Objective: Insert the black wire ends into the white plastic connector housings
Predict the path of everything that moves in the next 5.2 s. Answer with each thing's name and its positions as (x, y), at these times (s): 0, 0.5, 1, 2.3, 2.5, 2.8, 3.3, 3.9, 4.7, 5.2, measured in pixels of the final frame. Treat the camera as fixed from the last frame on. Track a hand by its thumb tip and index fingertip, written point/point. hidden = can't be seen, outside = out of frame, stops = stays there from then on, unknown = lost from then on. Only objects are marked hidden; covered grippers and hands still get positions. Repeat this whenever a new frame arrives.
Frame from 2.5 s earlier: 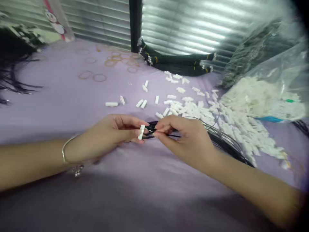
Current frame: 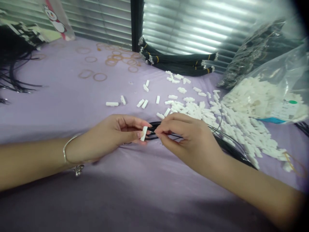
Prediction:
white plastic connector housing: (144, 133) (144, 135) (144, 135) (145, 151) (145, 151) (146, 150) (146, 150) (152, 178) (152, 174) (152, 179)
thin black wire: (176, 136) (175, 137) (174, 134) (176, 154) (176, 153) (165, 146) (176, 148) (177, 165) (176, 160) (175, 162)
left hand: (148, 135)/(153, 127) (148, 136)/(154, 130) (148, 137)/(152, 130) (149, 153)/(150, 150) (152, 153)/(150, 151) (152, 150)/(149, 146) (153, 151)/(149, 147) (150, 177)/(150, 185) (149, 177)/(153, 177) (149, 180)/(154, 182)
right hand: (163, 133)/(157, 136) (160, 133)/(161, 127) (158, 131)/(164, 128) (158, 149)/(172, 161) (161, 149)/(174, 161) (172, 150)/(185, 157) (162, 144)/(169, 147) (167, 133)/(167, 135) (157, 129)/(158, 134) (149, 131)/(148, 134)

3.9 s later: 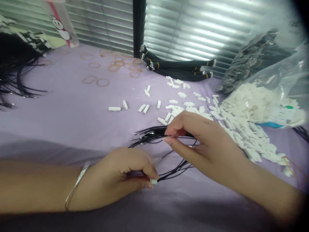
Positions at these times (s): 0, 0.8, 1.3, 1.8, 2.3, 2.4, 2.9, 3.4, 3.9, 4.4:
white plastic connector housing: (154, 182) (154, 179) (154, 183) (153, 180) (147, 147) (145, 141) stops
thin black wire: hidden hidden hidden hidden (179, 129) (183, 147) (172, 148) (171, 149) stops
left hand: (152, 181)/(152, 189) (151, 181)/(155, 181) (152, 184)/(156, 186) (151, 181)/(156, 181) (152, 149)/(149, 145) (151, 143)/(148, 140) stops
right hand: (169, 138)/(169, 140) (158, 133)/(159, 138) (151, 135)/(149, 138) (150, 134)/(150, 138) (158, 130)/(158, 136) (162, 141)/(161, 150) (163, 148)/(168, 159) (162, 150)/(166, 161) (160, 149)/(165, 160) (157, 147)/(157, 157)

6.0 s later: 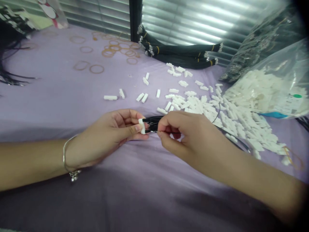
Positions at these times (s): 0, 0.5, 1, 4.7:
white plastic connector housing: (111, 98) (111, 98) (111, 98) (115, 104)
thin black wire: (176, 133) (169, 135) (168, 135) hidden
left hand: (148, 127)/(146, 123) (148, 129)/(147, 125) (148, 129)/(146, 126) (117, 108)/(123, 100)
right hand: (164, 135)/(165, 141) (157, 134)/(157, 139) (156, 133)/(156, 140) (164, 146)/(159, 135)

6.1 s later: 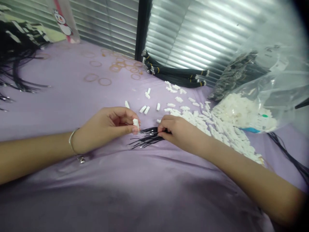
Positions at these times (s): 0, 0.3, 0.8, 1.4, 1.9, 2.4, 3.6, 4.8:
white plastic connector housing: (136, 124) (137, 130) (145, 131) (145, 135) (146, 136) (146, 137) (142, 128) (146, 188)
thin black wire: hidden hidden (171, 146) (166, 146) (165, 146) (163, 146) (157, 134) (164, 162)
left hand: (143, 130)/(140, 128) (143, 136)/(143, 132) (150, 134)/(150, 135) (148, 139)/(149, 136) (150, 140)/(151, 139) (149, 140)/(151, 139) (146, 131)/(144, 131) (143, 186)/(151, 195)
right hand: (162, 133)/(161, 136) (164, 130)/(162, 133) (157, 143)/(159, 150) (155, 142)/(159, 152) (153, 143)/(159, 152) (151, 142)/(152, 151) (154, 142)/(153, 145) (156, 134)/(155, 138)

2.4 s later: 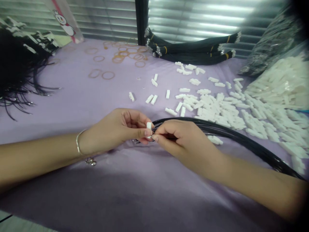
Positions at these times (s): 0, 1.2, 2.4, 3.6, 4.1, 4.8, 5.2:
white plastic connector housing: (149, 130) (144, 120) (150, 191) (145, 132) stops
thin black wire: (171, 139) (162, 125) (173, 159) (165, 139) (160, 139) stops
thin black wire: hidden hidden hidden (177, 120) (176, 133) stops
left hand: (153, 133)/(155, 132) (149, 123)/(146, 123) (147, 187)/(155, 199) (149, 134)/(151, 133) (149, 135)/(151, 132) (149, 135)/(150, 134) (150, 136)/(150, 136)
right hand: (156, 136)/(158, 146) (162, 135)/(161, 138) (163, 126)/(162, 131) (166, 123)/(165, 127) (161, 129)/(163, 137) (163, 130)/(165, 137) (164, 130)/(166, 139)

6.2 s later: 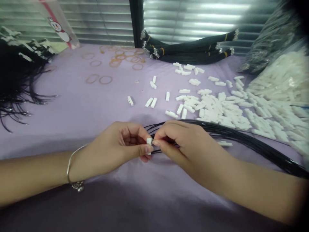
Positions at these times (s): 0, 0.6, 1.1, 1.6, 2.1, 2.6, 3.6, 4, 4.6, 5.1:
white plastic connector housing: (149, 145) (155, 169) (151, 145) (149, 143) (150, 145) (81, 87) (133, 116) (134, 116) (139, 122) (141, 129)
thin black wire: (159, 152) (177, 162) (173, 151) (163, 150) (161, 152) (180, 114) (179, 114) (172, 113) (158, 125) (160, 131)
thin black wire: (174, 144) (174, 152) (171, 145) (173, 136) (176, 123) (180, 101) (182, 103) (175, 107) (162, 116) (166, 117)
thin black wire: hidden (174, 130) (183, 131) (177, 139) (174, 141) (180, 104) (182, 105) (175, 108) (162, 117) (166, 118)
left hand: (154, 150)/(152, 149) (154, 169)/(161, 170) (153, 151)/(156, 148) (153, 148)/(156, 146) (155, 151)/(155, 150) unknown
right hand: (157, 140)/(160, 151) (162, 132)/(162, 136) (169, 130)/(169, 136) (163, 137)/(166, 148) (159, 137)/(162, 147) (233, 141)/(225, 148) (159, 145)/(157, 147) (160, 138)/(159, 139) (166, 132)/(168, 139) (168, 129)/(172, 137)

